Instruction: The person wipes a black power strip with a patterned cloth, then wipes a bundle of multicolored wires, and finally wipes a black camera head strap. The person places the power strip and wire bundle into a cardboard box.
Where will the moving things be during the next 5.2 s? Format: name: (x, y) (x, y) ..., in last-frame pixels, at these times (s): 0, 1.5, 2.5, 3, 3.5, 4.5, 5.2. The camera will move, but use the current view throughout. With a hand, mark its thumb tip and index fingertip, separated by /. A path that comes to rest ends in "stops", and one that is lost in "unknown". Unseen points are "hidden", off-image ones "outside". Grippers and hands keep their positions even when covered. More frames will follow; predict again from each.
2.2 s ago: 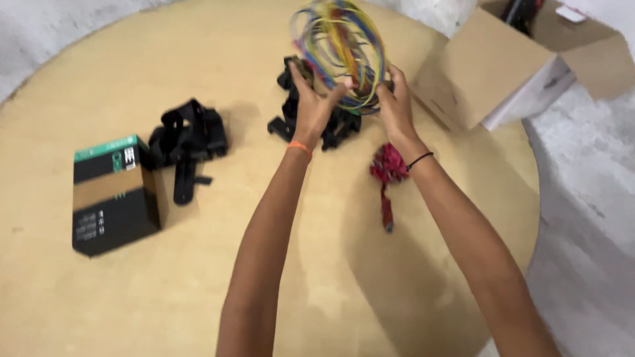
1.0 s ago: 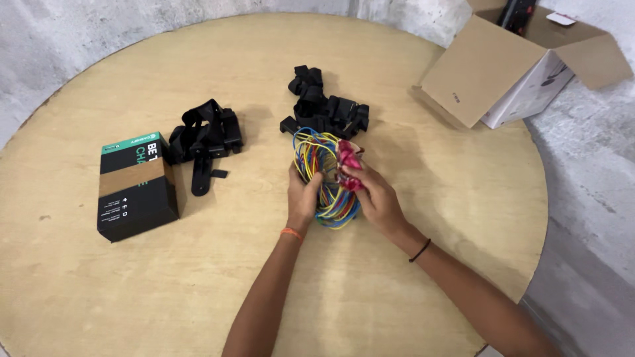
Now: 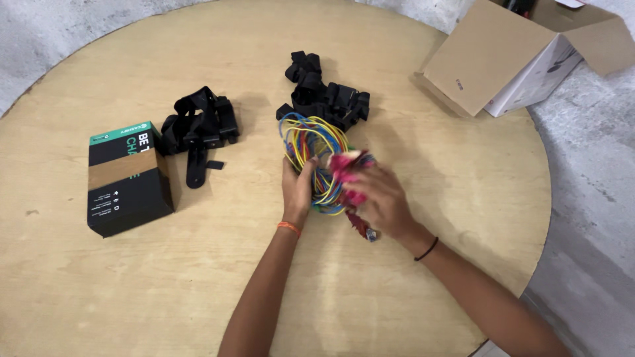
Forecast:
bundle of multicolored wires: (316, 162) (295, 149) (341, 158) (346, 164) (323, 148) (337, 160) (337, 158)
pink patterned cloth: (349, 178) (365, 180) (376, 159) (386, 154) (350, 193) (370, 175) (362, 185)
left hand: (314, 160)/(305, 150) (338, 180)/(332, 148) (318, 161)/(320, 154) (324, 168)/(327, 164) (305, 158)/(305, 157) (319, 167)/(316, 164) (316, 165)/(315, 163)
right hand: (366, 192)/(348, 182) (370, 181)/(362, 166) (379, 179)/(363, 159) (375, 173)/(377, 141) (354, 206)/(346, 176) (380, 188)/(365, 161) (379, 193)/(358, 176)

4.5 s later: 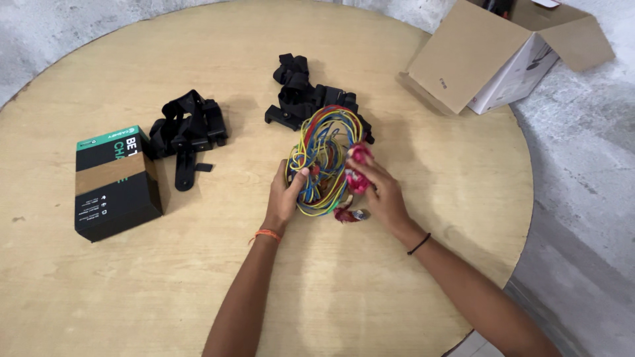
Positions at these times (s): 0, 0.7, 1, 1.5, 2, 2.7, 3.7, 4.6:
bundle of multicolored wires: (324, 160) (324, 157) (323, 152) (314, 144) (318, 150) (302, 144) (321, 147) (326, 162)
pink patterned cloth: (357, 174) (349, 184) (355, 172) (363, 170) (337, 167) (340, 169) (336, 195) (363, 167)
left hand: (306, 167)/(303, 164) (303, 164)/(303, 163) (301, 161)/(280, 147) (344, 197)/(320, 158) (329, 202)/(317, 171) (331, 189)/(311, 157) (331, 201)/(319, 170) (290, 166)/(313, 161)
right hand: (368, 186)/(352, 159) (366, 191)/(345, 175) (369, 182)/(351, 162) (371, 178)/(359, 158) (347, 181)/(325, 167) (357, 178)/(333, 164) (340, 200)/(334, 180) (364, 177)/(351, 153)

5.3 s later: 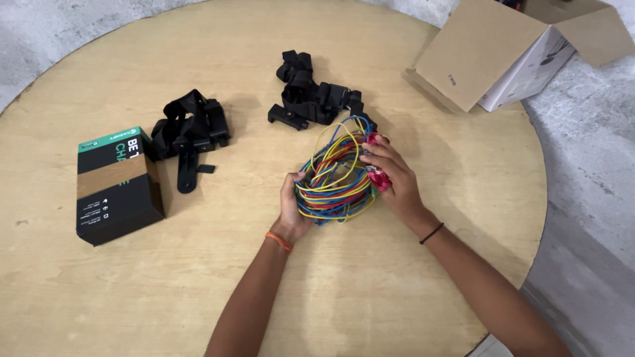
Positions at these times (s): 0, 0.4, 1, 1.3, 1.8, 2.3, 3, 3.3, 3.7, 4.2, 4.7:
bundle of multicolored wires: (337, 173) (324, 153) (330, 168) (332, 166) (333, 166) (330, 164) (339, 170) (323, 160) stops
pink patterned cloth: (377, 167) (332, 201) (370, 171) (354, 182) (360, 179) (344, 192) (385, 157) (343, 188) (367, 166) (354, 203) (395, 154)
left hand: (300, 172)/(324, 168) (292, 171)/(321, 169) (296, 169)/(321, 167) (296, 169)/(323, 164) (296, 170)/(321, 165) (293, 170)/(321, 165) (301, 169)/(330, 167) (286, 172)/(311, 163) stops
right hand: (373, 171)/(363, 158) (322, 222)/(309, 210) (359, 180)/(355, 158) (344, 198)/(335, 182) (349, 194)/(344, 172) (333, 217)/(324, 190) (378, 162)/(371, 141) (338, 208)/(325, 184) (364, 177)/(352, 153) (346, 211)/(339, 192) (399, 152)/(396, 144)

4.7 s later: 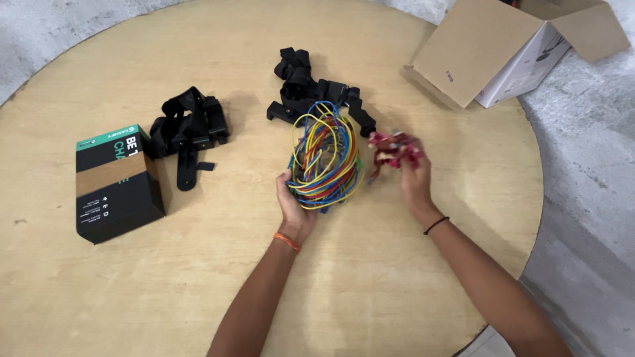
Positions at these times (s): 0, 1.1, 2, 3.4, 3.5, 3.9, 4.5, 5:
bundle of multicolored wires: (324, 157) (339, 168) (323, 160) (337, 152) (342, 151) (362, 165) (358, 153) (327, 156)
pink patterned cloth: (395, 152) (385, 159) (354, 179) (392, 163) (367, 182) (386, 164) (380, 181) (409, 159)
left hand: (286, 170)/(309, 163) (299, 169)/(321, 162) (288, 169)/(313, 163) (340, 182)/(320, 163) (345, 186)/(325, 168) (378, 215)/(358, 177) (351, 193)/(334, 166) (292, 166)/(305, 161)
right hand: (399, 150)/(396, 142) (381, 163)/(370, 155) (354, 194)/(337, 173) (395, 165)/(385, 144) (370, 200)/(360, 173) (377, 176)/(367, 157) (387, 179)/(374, 170) (428, 142)/(427, 129)

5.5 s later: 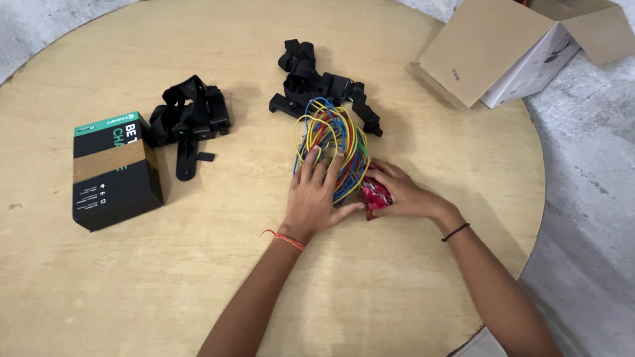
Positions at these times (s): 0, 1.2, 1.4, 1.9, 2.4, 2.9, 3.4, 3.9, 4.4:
bundle of multicolored wires: (331, 149) (341, 160) (340, 160) (343, 154) (339, 160) (339, 159) (352, 161) (359, 182) (358, 186)
pink patterned cloth: (375, 193) (371, 167) (370, 176) (341, 208) (376, 171) (366, 181) (368, 182) (401, 152) (396, 157)
left hand: (356, 200)/(337, 153) (322, 187)/(317, 163) (322, 190)/(318, 166) (325, 183)/(318, 163) (324, 188)/(318, 167) (323, 186)/(316, 165) (323, 181)/(328, 164) (332, 184)/(341, 176) (332, 187)/(339, 180)
right hand: (371, 212)/(361, 172) (358, 204)/(347, 183) (366, 186)/(365, 165) (349, 213)/(339, 195) (371, 183)/(364, 165) (362, 197)/(352, 178) (358, 203)/(347, 181) (393, 166)/(392, 137) (394, 169)/(388, 143)

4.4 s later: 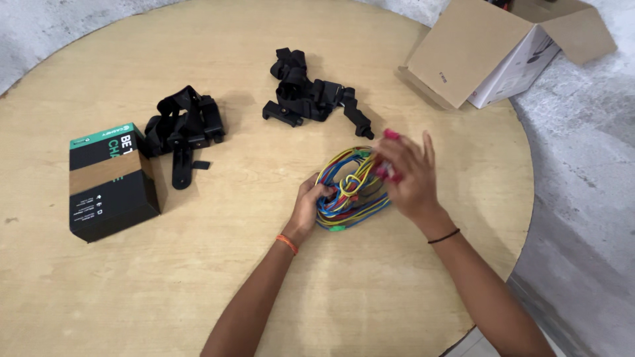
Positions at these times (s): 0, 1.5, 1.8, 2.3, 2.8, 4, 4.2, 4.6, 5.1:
bundle of multicolored wires: (352, 188) (352, 160) (343, 165) (347, 134) outside (503, 22) (508, 17) (516, 19) (516, 19)
pink patterned cloth: (389, 159) (397, 173) stops
left hand: (327, 190)/(333, 183) (301, 165)/(324, 158) (295, 160)/(308, 146) (332, 128)/(322, 111) outside (510, 23)/(506, 13) (520, 17)/outside (375, 74)/(370, 45) (292, 121)/(289, 98)
right hand: (387, 171)/(380, 146) (360, 187)/(358, 173) (358, 193)/(359, 172) (369, 159)/(370, 137) (493, 18)/outside (516, 26)/(509, 11) (524, 13)/outside (397, 80)/(399, 59) (309, 131)/(304, 120)

